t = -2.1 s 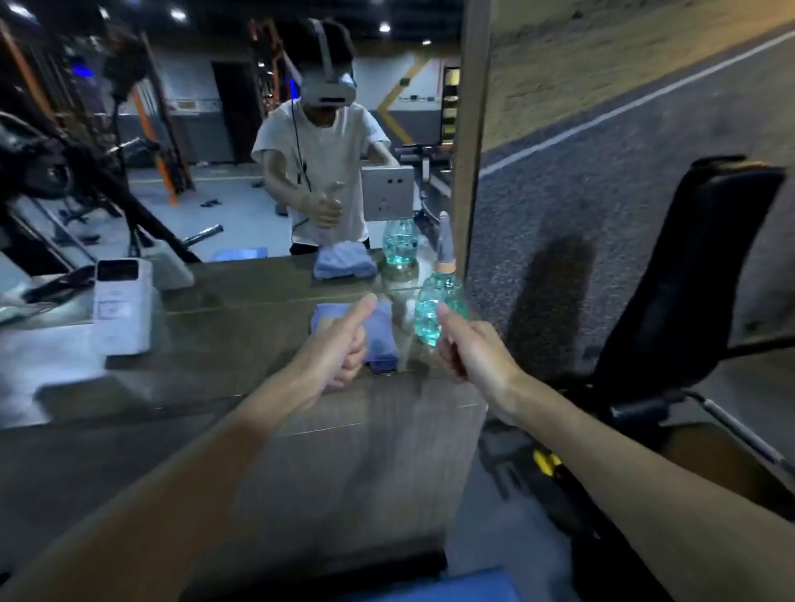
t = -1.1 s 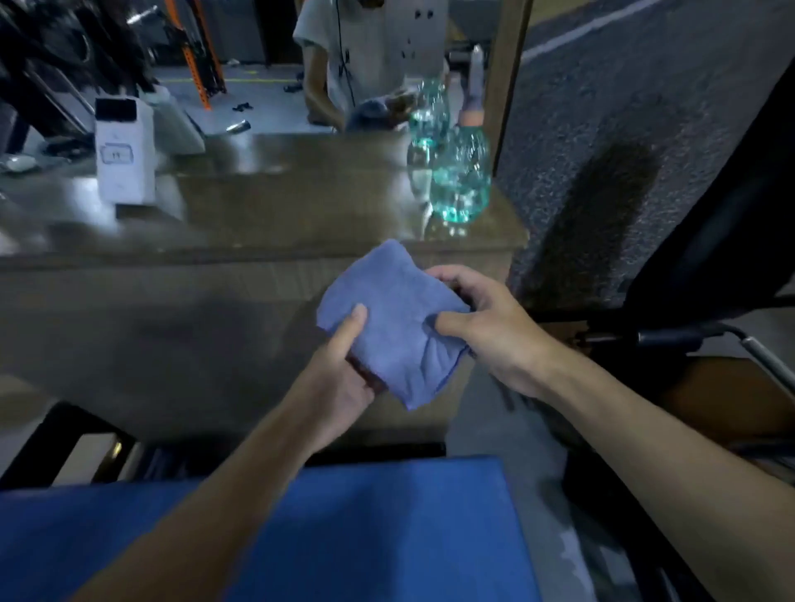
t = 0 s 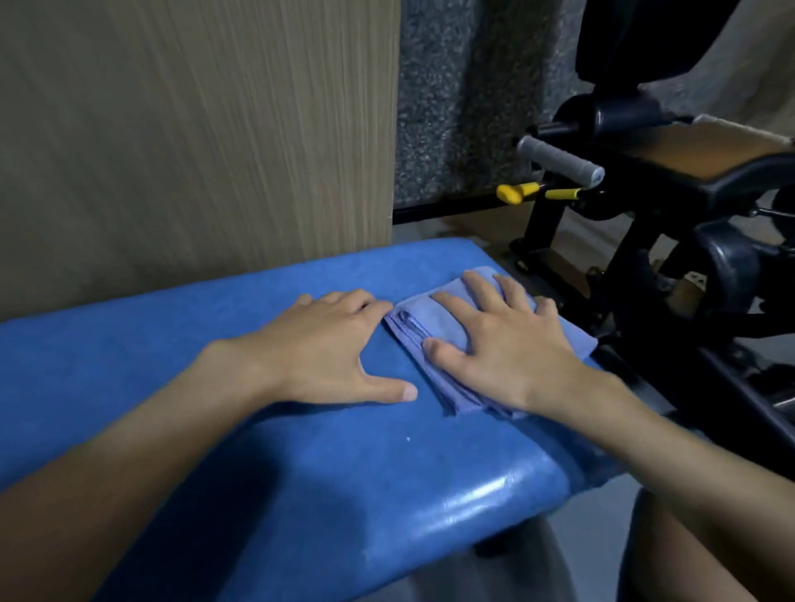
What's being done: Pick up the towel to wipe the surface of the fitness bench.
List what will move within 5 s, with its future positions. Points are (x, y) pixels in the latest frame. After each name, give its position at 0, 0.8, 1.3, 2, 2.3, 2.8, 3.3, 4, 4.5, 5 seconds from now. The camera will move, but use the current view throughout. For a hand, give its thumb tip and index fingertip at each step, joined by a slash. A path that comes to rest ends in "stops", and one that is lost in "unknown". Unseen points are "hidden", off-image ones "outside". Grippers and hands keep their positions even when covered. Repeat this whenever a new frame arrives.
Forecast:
light blue towel: (478, 341) (517, 361) (543, 415) (525, 375) (524, 368) (505, 305) (487, 417) (467, 435) (464, 346) (443, 284)
left hand: (417, 392)/(395, 305) (421, 417)/(398, 308) (430, 424)/(412, 324) (397, 449)/(392, 350) (388, 440)/(390, 350) (390, 435)/(393, 352) (386, 406)/(387, 335) (356, 392)/(370, 327) (345, 387)/(356, 329) (333, 389)/(351, 326)
right hand: (429, 339)/(432, 292) (479, 348)/(477, 305) (520, 419)/(481, 353) (488, 380)/(473, 318) (489, 400)/(461, 329) (488, 321)/(475, 274) (471, 443)/(421, 386) (458, 472)/(404, 414) (447, 379)/(412, 325) (427, 296)/(410, 256)

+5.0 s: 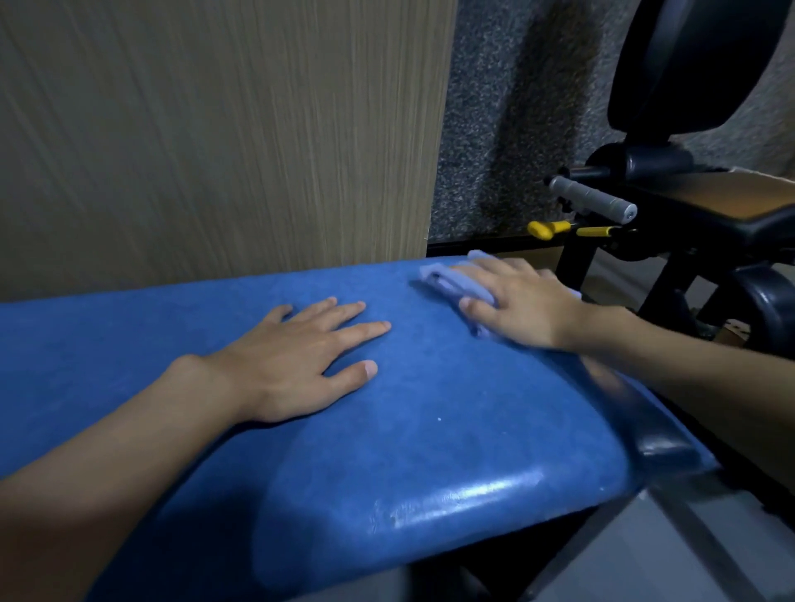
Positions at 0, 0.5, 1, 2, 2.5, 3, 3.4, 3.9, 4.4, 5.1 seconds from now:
light blue towel: (478, 287) (456, 416) (458, 255) (436, 272) (374, 353) (391, 291) (309, 451) (387, 387) (310, 277) (419, 413)
left hand: (371, 366)/(389, 318) (340, 361)/(366, 317) (336, 370)/(358, 319) (304, 379)/(328, 327) (277, 363)/(304, 319) (262, 370)/(297, 327) (254, 337)/(281, 301) (409, 428)/(426, 344) (340, 279)/(335, 259) (435, 445)/(460, 367)
right hand: (461, 298)/(447, 262) (451, 468)/(396, 413) (447, 260)/(437, 237) (415, 287)/(397, 258) (365, 372)/(328, 329) (372, 314)/(348, 281) (323, 452)/(283, 389) (463, 340)/(436, 330) (459, 340)/(431, 341) (470, 318)/(453, 327)

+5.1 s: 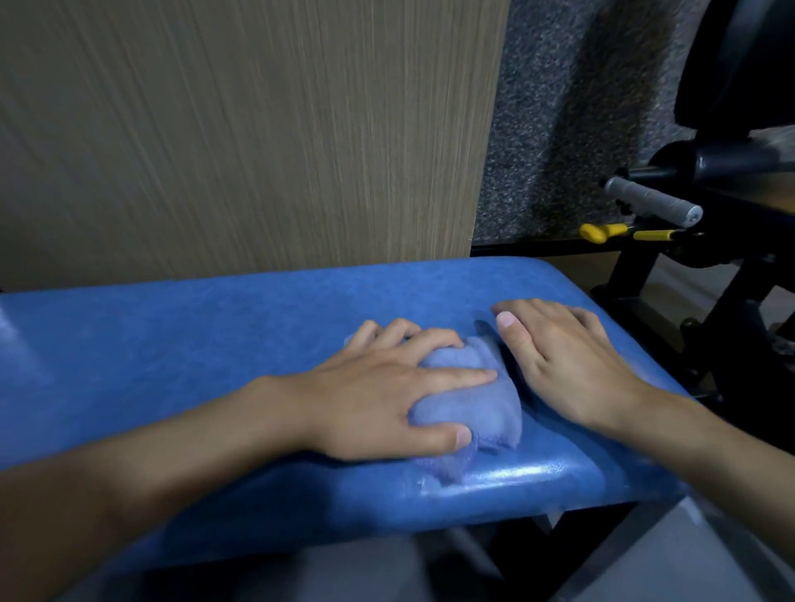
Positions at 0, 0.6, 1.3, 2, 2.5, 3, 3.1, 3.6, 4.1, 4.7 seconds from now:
light blue towel: (450, 397) (343, 274) (406, 359) (418, 367) (348, 294) (399, 392) (411, 430) (313, 279) (385, 425) (282, 281)
left hand: (463, 427)/(492, 358) (369, 274)/(372, 257) (422, 370)/(442, 330) (441, 394)/(460, 346) (372, 300)/(379, 273) (417, 426)/(441, 364) (424, 468)/(457, 400) (336, 275)/(340, 254) (395, 467)/(441, 397) (304, 279)/(309, 257)
right hand: (504, 312)/(488, 322) (473, 344)/(461, 327) (459, 323)/(450, 314) (472, 317)/(465, 288) (458, 351)/(440, 327) (476, 318)/(460, 305) (476, 317)/(459, 308) (454, 347)/(438, 326) (456, 331)/(454, 318) (444, 347)/(440, 327)

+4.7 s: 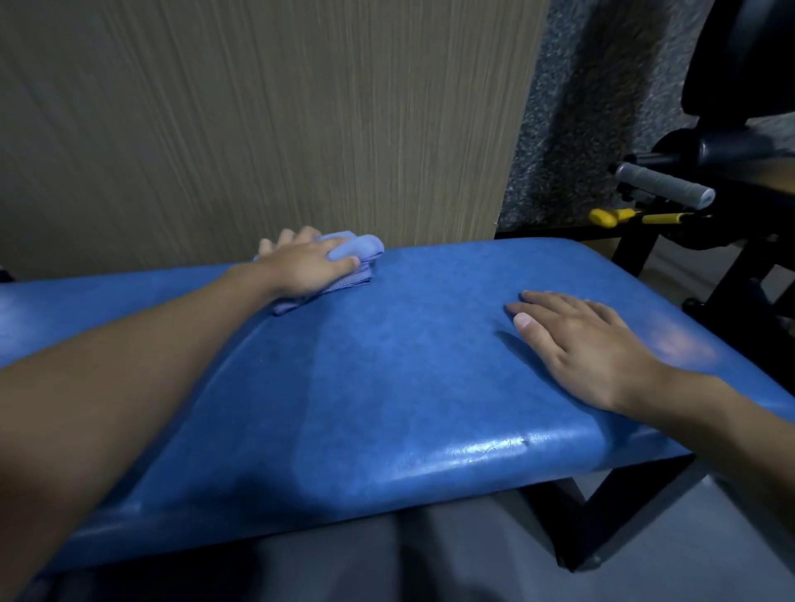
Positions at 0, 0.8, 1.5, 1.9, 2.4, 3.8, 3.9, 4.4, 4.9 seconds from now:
light blue towel: (332, 263) (380, 305) (465, 393) (339, 285) (382, 342) (309, 326) (276, 289) (235, 289) (310, 380)
left hand: (357, 260)/(355, 240) (404, 308)/(418, 278) (487, 423)/(510, 358) (362, 284)/(375, 257) (412, 365)/(432, 317) (323, 330)/(351, 295) (295, 291)/(303, 264) (269, 300)/(297, 277) (313, 408)/(358, 357)
right hand: (526, 316)/(501, 302) (500, 319)/(483, 306) (506, 312)/(486, 309) (466, 328)/(450, 312) (475, 319)/(457, 309) (415, 329)/(414, 317) (421, 331)/(414, 316) (420, 333)/(413, 319) (397, 331)/(398, 317)

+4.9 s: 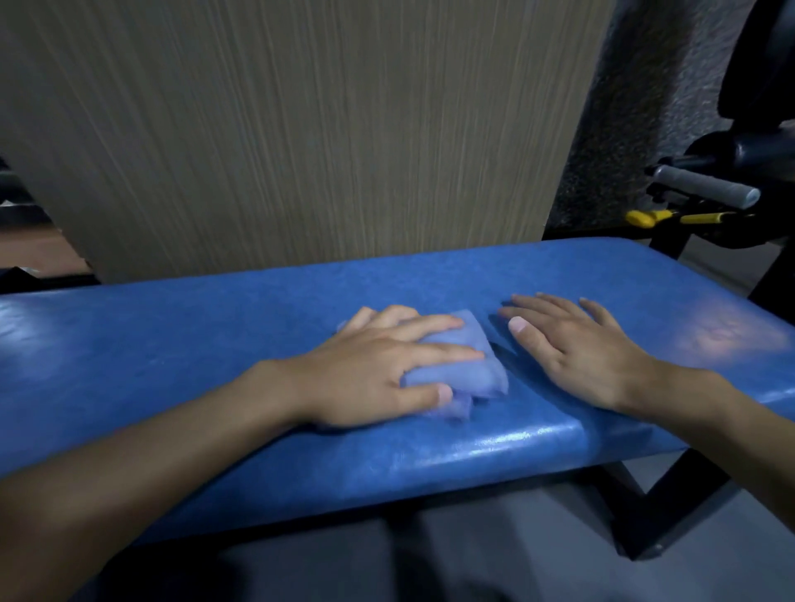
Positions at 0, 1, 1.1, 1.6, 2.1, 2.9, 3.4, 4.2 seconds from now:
light blue towel: (437, 362) (413, 381) (367, 333) (256, 289) (346, 363) (308, 408) (198, 282) (241, 351)
left hand: (447, 386)/(475, 342) (422, 414)/(456, 357) (383, 359)/(407, 308) (288, 292)/(308, 268) (356, 394)/(382, 337) (313, 456)/(362, 398) (223, 288)/(237, 259) (255, 370)/(289, 321)
right hand: (518, 318)/(493, 309) (475, 300)/(458, 301) (461, 322)/(440, 312) (452, 333)/(435, 317) (426, 327)/(415, 309) (367, 340)/(372, 327) (338, 343)/(344, 328) (302, 352)/(307, 336)

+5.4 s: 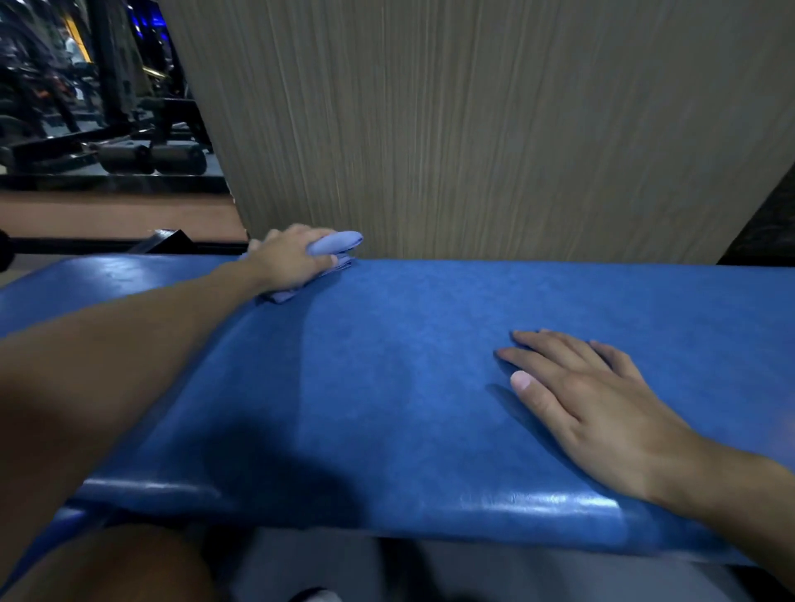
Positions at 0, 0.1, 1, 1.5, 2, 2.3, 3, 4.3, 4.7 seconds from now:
light blue towel: (314, 258) (316, 261) (353, 395) (384, 267) (249, 383) (378, 262) (292, 272) (60, 367) (187, 272)
left hand: (342, 258)/(350, 237) (342, 260)/(353, 239) (231, 377)/(228, 336) (197, 371)/(192, 335) (124, 369)/(136, 342) (139, 370)/(146, 344) (47, 377)/(57, 349) outside outside
right hand: (529, 374)/(491, 347) (529, 374)/(491, 347) (335, 428)/(299, 374) (358, 271)/(374, 259) (235, 403)/(203, 378) (348, 263)/(361, 259) (274, 282)/(274, 267) (24, 398)/(19, 364) (164, 282)/(169, 269)

